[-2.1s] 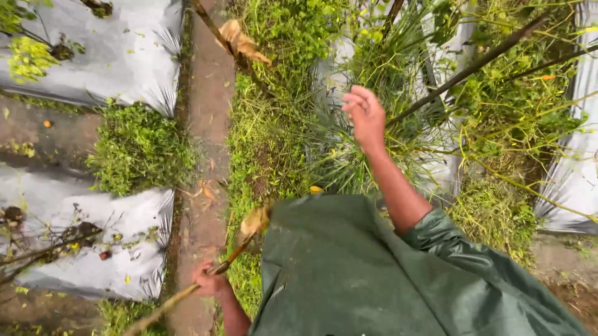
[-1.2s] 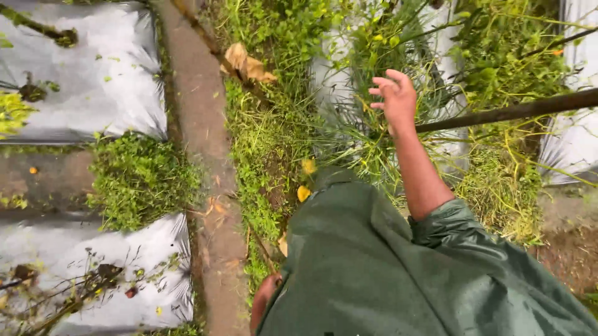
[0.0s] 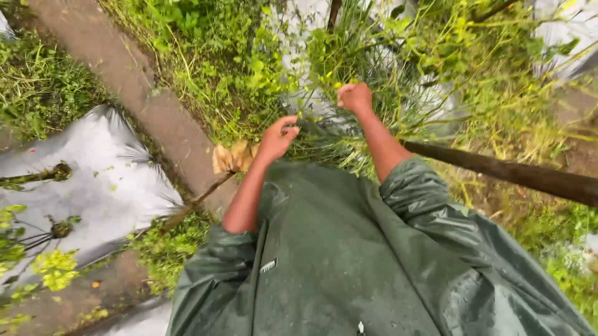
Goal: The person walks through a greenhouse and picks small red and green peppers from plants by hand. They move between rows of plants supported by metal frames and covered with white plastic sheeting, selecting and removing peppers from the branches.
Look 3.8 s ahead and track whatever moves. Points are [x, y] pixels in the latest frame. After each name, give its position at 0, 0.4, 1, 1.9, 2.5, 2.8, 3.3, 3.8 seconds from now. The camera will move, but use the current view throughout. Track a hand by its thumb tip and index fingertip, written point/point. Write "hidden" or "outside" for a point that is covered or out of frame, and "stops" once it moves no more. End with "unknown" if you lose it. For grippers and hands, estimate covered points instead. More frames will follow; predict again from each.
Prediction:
left hand: [298, 130]/[297, 118] [299, 126]/[300, 118] [312, 102]/[310, 99] [310, 112]/[307, 104] [301, 115]/[297, 107] [301, 106]/[297, 98] [347, 53]/[348, 28] [345, 62]/[348, 59]
right hand: [344, 95]/[338, 95] [335, 97]/[335, 92] [330, 96]/[329, 95] [332, 90]/[331, 85] [325, 89]/[325, 87] [330, 81]/[329, 78] [369, 68]/[364, 61] [396, 83]/[389, 78]

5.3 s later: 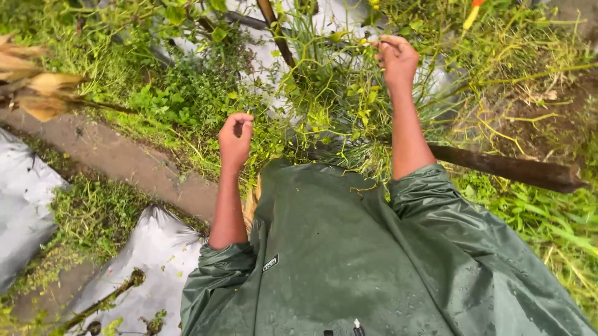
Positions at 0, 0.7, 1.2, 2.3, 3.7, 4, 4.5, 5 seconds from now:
left hand: [249, 124]/[253, 122] [234, 132]/[246, 134] [213, 109]/[224, 114] [233, 113]/[235, 118] [220, 134]/[225, 137] [227, 128]/[230, 133] [237, 139]/[240, 141] [237, 146]/[242, 147]
right hand: [384, 45]/[382, 38] [409, 4]/outside outside [423, 31]/[421, 15] outside outside outside outside

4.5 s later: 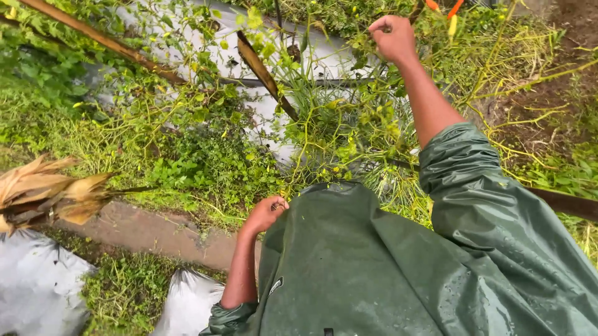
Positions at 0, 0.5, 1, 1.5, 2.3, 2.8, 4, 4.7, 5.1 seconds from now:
left hand: [285, 208]/[289, 209] [288, 215]/[292, 215] [288, 206]/[293, 208] [298, 194]/[306, 189] [208, 166]/[210, 157] [145, 145]/[146, 138] [160, 141]/[167, 135] [134, 141]/[133, 130] [147, 149]/[147, 139]
right hand: [377, 31]/[369, 32] [351, 34]/[353, 18] [358, 31]/[360, 11] [362, 43]/[354, 42] [216, 103]/[203, 96] [185, 139]/[186, 132] [178, 140]/[170, 136] [158, 133]/[147, 121] [144, 130]/[133, 117]

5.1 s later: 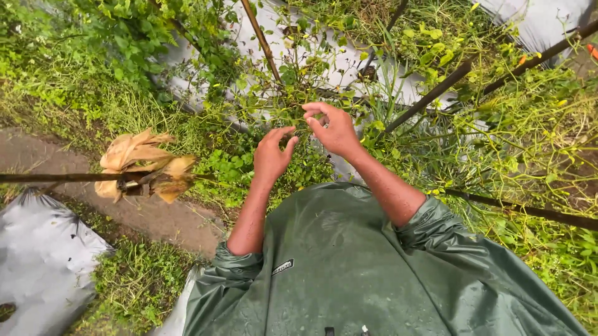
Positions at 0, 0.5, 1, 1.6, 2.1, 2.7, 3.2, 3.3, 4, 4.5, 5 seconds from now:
left hand: [295, 138]/[293, 128] [291, 144]/[289, 137] [283, 134]/[285, 131] [286, 134]/[287, 128] [291, 140]/[288, 128] [288, 140]/[287, 130] [281, 118]/[278, 109] [279, 111]/[274, 100] [283, 98]/[284, 86] [264, 98]/[261, 81] [265, 103]/[267, 100]
right hand: [312, 119]/[305, 105] [304, 119]/[296, 104] [312, 123]/[304, 117] [296, 134]/[288, 124] [296, 126]/[291, 120] [323, 90]/[322, 83] [325, 94]/[324, 91] [325, 93]/[325, 89] [338, 84]/[339, 87] [369, 95]/[361, 91] [351, 103]/[348, 89]

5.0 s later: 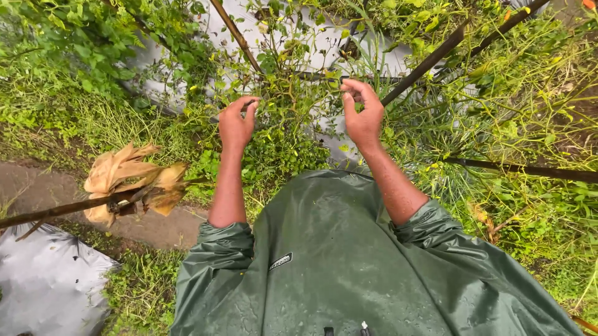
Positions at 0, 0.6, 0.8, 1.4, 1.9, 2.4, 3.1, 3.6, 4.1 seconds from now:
left hand: [256, 103]/[257, 99] [264, 114]/[269, 109] [273, 123]/[273, 114] [259, 141]/[249, 130] [244, 115]/[230, 103] [283, 100]/[283, 92] [274, 106]/[266, 100] [273, 102]/[271, 101] [234, 68]/[236, 54]
right hand: [349, 93]/[344, 79] [320, 100]/[311, 93] [310, 116]/[311, 105] [319, 122]/[315, 122] [319, 121]/[316, 121] [310, 114]/[304, 109] [293, 112]/[292, 109] [289, 109]/[287, 106] [292, 105]/[290, 104]

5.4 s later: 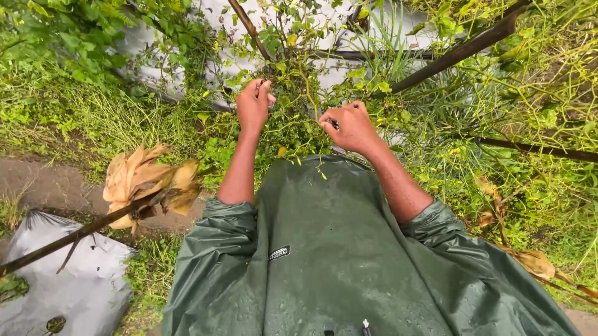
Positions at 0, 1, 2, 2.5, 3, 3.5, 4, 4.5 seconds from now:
left hand: [265, 84]/[268, 83] [287, 96]/[291, 95] [274, 105]/[275, 97] [269, 100]/[271, 93] [278, 92]/[282, 86] [278, 93]/[281, 87] [274, 93]/[276, 86] [274, 95]/[275, 88]
right hand: [324, 124]/[321, 124] [324, 129]/[321, 130] [365, 100]/[369, 90] [380, 103]/[373, 92] [375, 108]/[377, 105] [385, 105]/[386, 100] [388, 99]/[388, 93] [372, 102]/[377, 94]

